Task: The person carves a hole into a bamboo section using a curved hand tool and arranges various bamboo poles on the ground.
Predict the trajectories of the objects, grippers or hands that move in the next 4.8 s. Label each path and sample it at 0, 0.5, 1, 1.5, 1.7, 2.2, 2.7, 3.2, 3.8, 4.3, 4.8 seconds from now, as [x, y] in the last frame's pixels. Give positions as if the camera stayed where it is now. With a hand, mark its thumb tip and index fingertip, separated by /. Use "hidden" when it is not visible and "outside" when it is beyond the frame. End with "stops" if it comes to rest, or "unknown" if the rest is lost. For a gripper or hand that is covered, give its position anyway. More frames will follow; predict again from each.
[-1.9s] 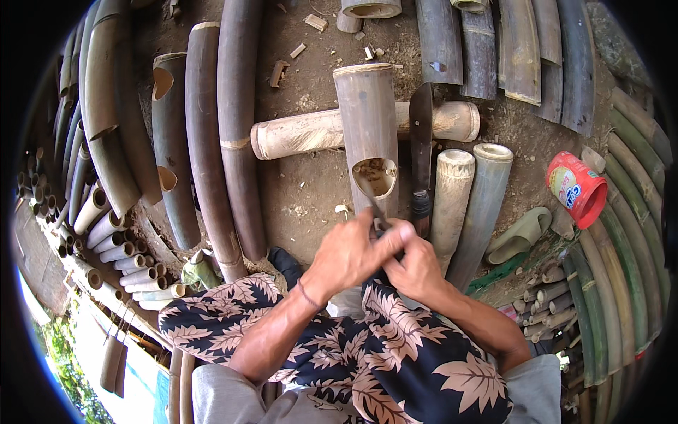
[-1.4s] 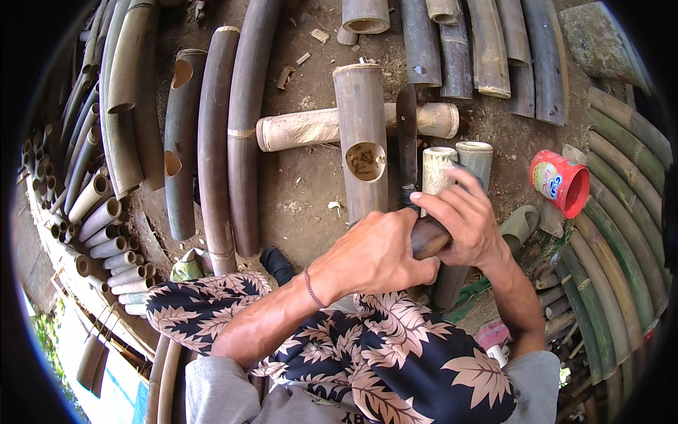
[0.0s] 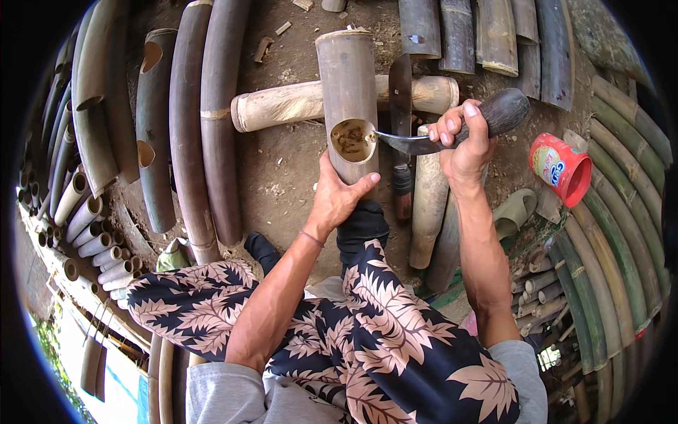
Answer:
curved carving knife with dark wooden handle: [445, 136] [403, 209] [389, 216] [401, 206] [406, 194] [388, 209] [378, 199] [373, 186] [394, 104] [560, 128] [507, 143]
long purplish-brown bamboo pole: [188, 132] [188, 132] [188, 132] [188, 132] [188, 132] [188, 132] [188, 132] [188, 132] [188, 132] [188, 132] [160, 119]
left hand: [377, 177]/[337, 147] [368, 177]/[347, 142] [377, 171]/[348, 144] [387, 163]/[341, 149] [389, 157]/[337, 149] [364, 179]/[340, 143] [361, 163]/[341, 144] [362, 162]/[337, 144] [367, 133]/[346, 148] [229, 181]/[194, 172] [151, 146]/[173, 110]
right hand: [468, 105]/[463, 108] [370, 255]/[379, 240] [370, 260]/[367, 247] [382, 242]/[382, 235] [393, 232]/[389, 224] [380, 260]/[374, 247] [375, 247]/[367, 238] [360, 225]/[361, 221] [384, 83]/[391, 84] [543, 113]/[556, 103] [500, 152]/[517, 137]

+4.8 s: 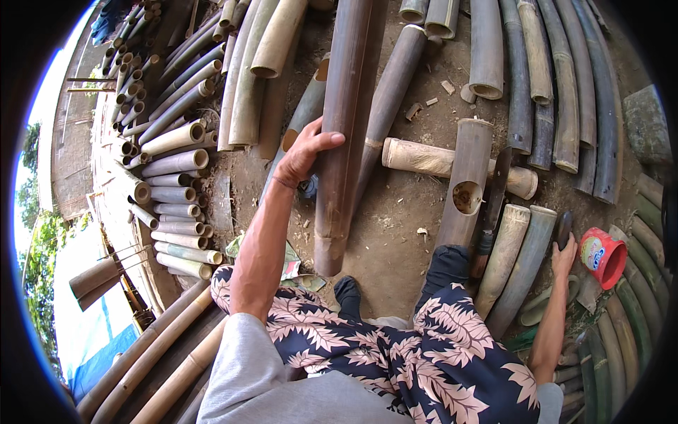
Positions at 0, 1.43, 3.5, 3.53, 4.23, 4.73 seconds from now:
curved carving knife with dark wooden handle: [563, 235] hidden hidden hidden [570, 264] [570, 264]
long purplish-brown bamboo pole: [344, 122] hidden hidden hidden [370, 134] [346, 150]
pale greenish bamboo piece: hidden hidden [568, 393] [576, 349] hidden hidden
left hand: [340, 135]/[348, 122] [549, 360]/[641, 268] [545, 394]/[656, 298] [538, 389]/[647, 289] [465, 271]/[485, 176] [460, 211]/[449, 150]
right hand: [556, 243]/[571, 230] [466, 314]/[494, 303] [529, 413]/[569, 386] [516, 389]/[560, 365] [435, 353]/[625, 301] [428, 336]/[618, 299]

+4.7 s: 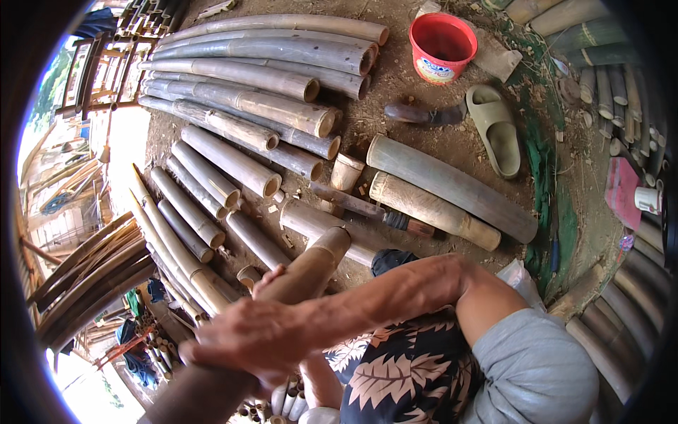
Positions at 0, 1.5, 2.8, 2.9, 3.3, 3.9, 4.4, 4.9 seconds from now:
curved carving knife with dark wooden handle: [430, 113] [442, 215] [434, 242] [432, 245] [418, 258] [418, 238] [400, 206] [391, 206]
long purplish-brown bamboo pole: [260, 323] [257, 281] stops
left hand: [297, 288]/[275, 268] [368, 251]/[397, 224] [372, 239]/[390, 231] [373, 242]/[391, 238] [366, 250]/[385, 267] [361, 240]/[381, 252] [334, 227]/[345, 221] [324, 234]/[334, 230]
right hand: [248, 377]/[196, 351] [387, 226]/[369, 214] [384, 247]/[378, 233] [384, 255]/[378, 240] [383, 272]/[376, 251] [379, 259]/[370, 242] [343, 227]/[342, 221] [334, 232]/[338, 224]

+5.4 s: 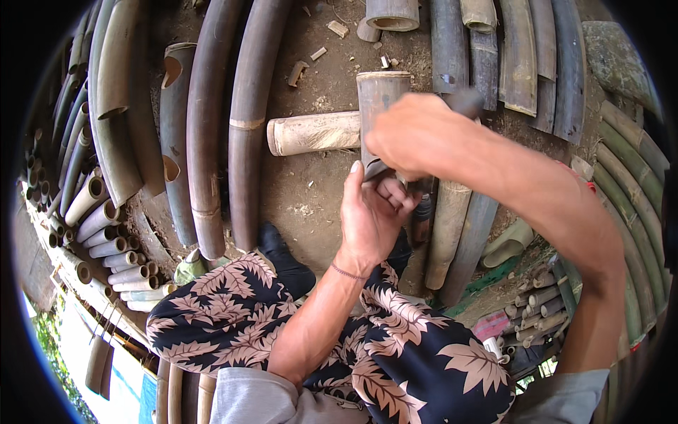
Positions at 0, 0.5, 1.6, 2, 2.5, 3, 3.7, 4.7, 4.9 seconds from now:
curved carving knife with dark wooden handle: [413, 143] [365, 227] [348, 195] [370, 184] [346, 214] [357, 231] [351, 225] [352, 215] [344, 194]
left hand: [363, 169]/[395, 175] [347, 272]/[338, 240] [308, 220]/[303, 197] [316, 197]/[315, 169] [295, 227]/[302, 207] [311, 258]/[319, 230] [306, 252]/[310, 230] [345, 246]/[333, 238] [318, 217]/[303, 197]
right hand: [400, 169]/[403, 162] [362, 214]/[357, 233] [360, 171]/[331, 191] [389, 166]/[362, 166] [362, 206]/[338, 205] [369, 221]/[352, 222] [366, 213]/[345, 217] [349, 208]/[345, 217] [359, 182]/[337, 182]

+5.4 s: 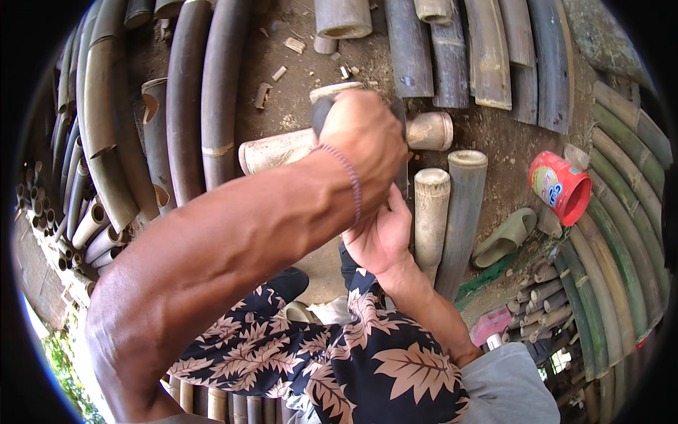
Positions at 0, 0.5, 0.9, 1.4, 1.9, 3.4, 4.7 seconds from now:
curved carving knife with dark wooden handle: [355, 143] [366, 233] [422, 251] [402, 224] [363, 236] [398, 230] [393, 194]
left hand: [351, 168]/[335, 172] [364, 272]/[354, 260] [421, 299]/[415, 238] [388, 210]/[404, 220] [357, 215]/[348, 239] [385, 209]/[404, 225] [377, 175]/[393, 212]
right hand: [384, 179]/[359, 175] [361, 225]/[364, 226] [397, 273]/[408, 224] [410, 241]/[409, 220] [353, 250]/[360, 234] [407, 243]/[407, 225] [406, 202]/[405, 186]

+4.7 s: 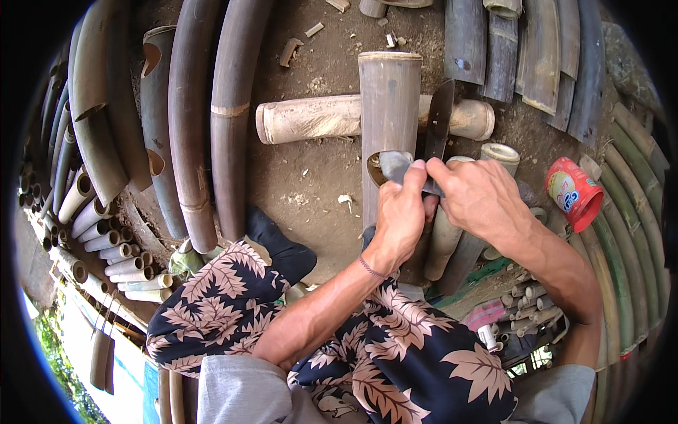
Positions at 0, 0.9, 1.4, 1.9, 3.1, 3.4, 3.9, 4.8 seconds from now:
curved carving knife with dark wooden handle: [429, 180] [425, 171] [432, 156] [471, 218] [418, 199] [414, 196] [462, 193] [438, 145]
short bamboo section with carved oval hole: [389, 140] [389, 140] [389, 140] [389, 140] [386, 139] [387, 138] [388, 157] [387, 133]
left hand: [413, 158]/[427, 199] [406, 164]/[425, 174] [377, 191]/[411, 193] [450, 288]/[438, 237] [392, 183]/[375, 173] [395, 177]/[365, 175] [450, 253]/[426, 255] [397, 158]/[369, 162]
right hand: [442, 190]/[442, 173] [434, 191]/[433, 181] [402, 176]/[417, 168] [476, 233]/[459, 217] [407, 205]/[411, 190] [406, 199]/[412, 187] [468, 221]/[489, 182] [431, 114]/[435, 124]

